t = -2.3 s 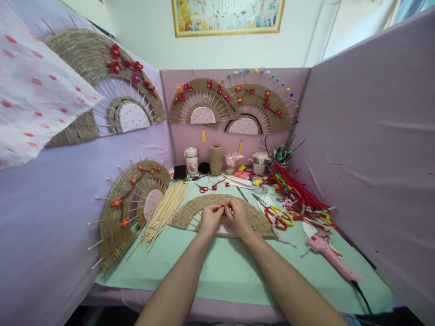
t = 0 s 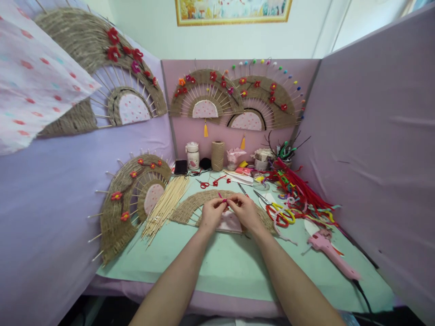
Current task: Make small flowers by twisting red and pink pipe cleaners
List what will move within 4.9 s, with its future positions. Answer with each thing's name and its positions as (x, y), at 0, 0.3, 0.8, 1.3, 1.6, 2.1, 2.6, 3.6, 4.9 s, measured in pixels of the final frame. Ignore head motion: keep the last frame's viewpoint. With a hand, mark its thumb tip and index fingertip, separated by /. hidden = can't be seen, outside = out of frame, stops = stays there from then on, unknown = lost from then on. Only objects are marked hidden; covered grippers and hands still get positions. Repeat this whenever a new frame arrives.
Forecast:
left hand: (228, 202)/(230, 202) (230, 202)/(230, 201) (228, 203)/(228, 202) (222, 196)/(226, 198) (224, 199)/(227, 199) (229, 201)/(227, 199) (225, 203)/(227, 201) (228, 203)/(230, 204) (225, 198)/(226, 197)
right hand: (230, 201)/(228, 202) (231, 199)/(228, 201) (230, 200)/(228, 205) (236, 194)/(232, 195) (231, 199)/(228, 197) (232, 198)/(229, 199) (229, 201)/(227, 203) (231, 199)/(229, 199) (233, 197)/(231, 191)

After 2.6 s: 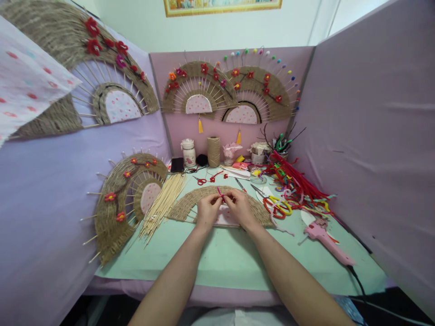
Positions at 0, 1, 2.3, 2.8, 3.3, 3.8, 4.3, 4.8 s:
magenta pipe cleaner flower: (222, 196) (223, 196) (221, 192) (222, 193) (222, 194) (222, 195) (224, 195) (227, 202)
left hand: (222, 199)/(223, 196) (224, 198)/(226, 199) (221, 194)/(222, 193) (222, 194)/(224, 194) (224, 195)/(225, 195) (223, 195)/(225, 194) (224, 197)/(227, 197) (224, 202)/(229, 206)
right hand: (226, 197)/(223, 198) (227, 194)/(225, 195) (228, 192)/(227, 187) (227, 191)/(225, 195) (225, 192)/(225, 195) (227, 191)/(225, 193) (229, 191)/(226, 194) (228, 195)/(228, 201)

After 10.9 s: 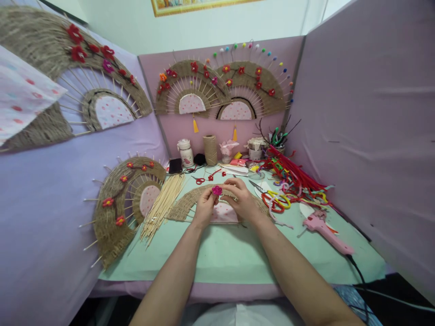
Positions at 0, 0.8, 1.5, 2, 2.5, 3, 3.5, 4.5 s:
left hand: (216, 191)/(219, 192) (219, 192)/(221, 194) (222, 194)/(224, 200) (218, 191)/(221, 193) (221, 194)/(225, 195) (220, 195)/(221, 199) (222, 196)/(225, 195) (220, 198)/(221, 199)
right hand: (224, 196)/(220, 186) (224, 195)/(220, 190) (227, 194)/(222, 194) (224, 196)/(220, 189) (225, 196)/(220, 195) (234, 184)/(231, 176) (226, 193)/(219, 192) (225, 196)/(224, 196)

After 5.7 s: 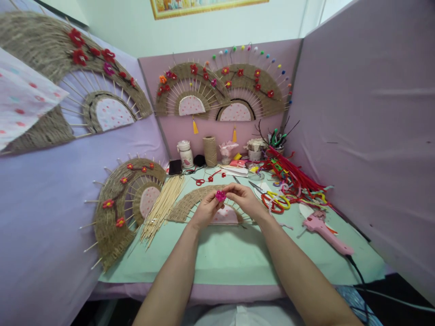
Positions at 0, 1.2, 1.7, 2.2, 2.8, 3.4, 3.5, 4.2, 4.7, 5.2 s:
left hand: (221, 196)/(223, 198) (223, 199)/(226, 199) (222, 197)/(226, 200) (221, 195)/(225, 196) (219, 194)/(220, 192) (216, 193)/(216, 189) (218, 194)/(217, 191) (220, 193)/(221, 196) stops
right hand: (226, 194)/(224, 192) (226, 194)/(222, 195) (226, 194)/(224, 194) (228, 190)/(226, 186) (222, 197)/(219, 184) (219, 194)/(217, 196) (219, 195)/(218, 198) (220, 196)/(223, 202) (222, 198)/(226, 202) (222, 195)/(224, 198)

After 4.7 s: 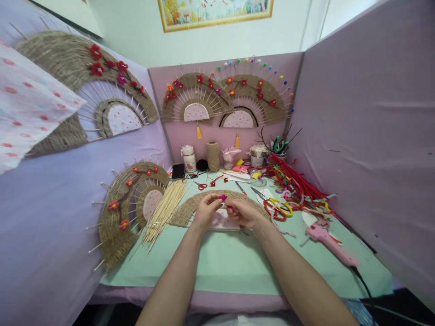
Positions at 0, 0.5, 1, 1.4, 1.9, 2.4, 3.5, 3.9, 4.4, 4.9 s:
right hand: (225, 203)/(229, 207) (225, 200)/(227, 203) (225, 201)/(227, 205) (226, 196)/(224, 197) (224, 197)/(223, 197) (224, 197)/(225, 198) (226, 197)/(225, 200) unknown

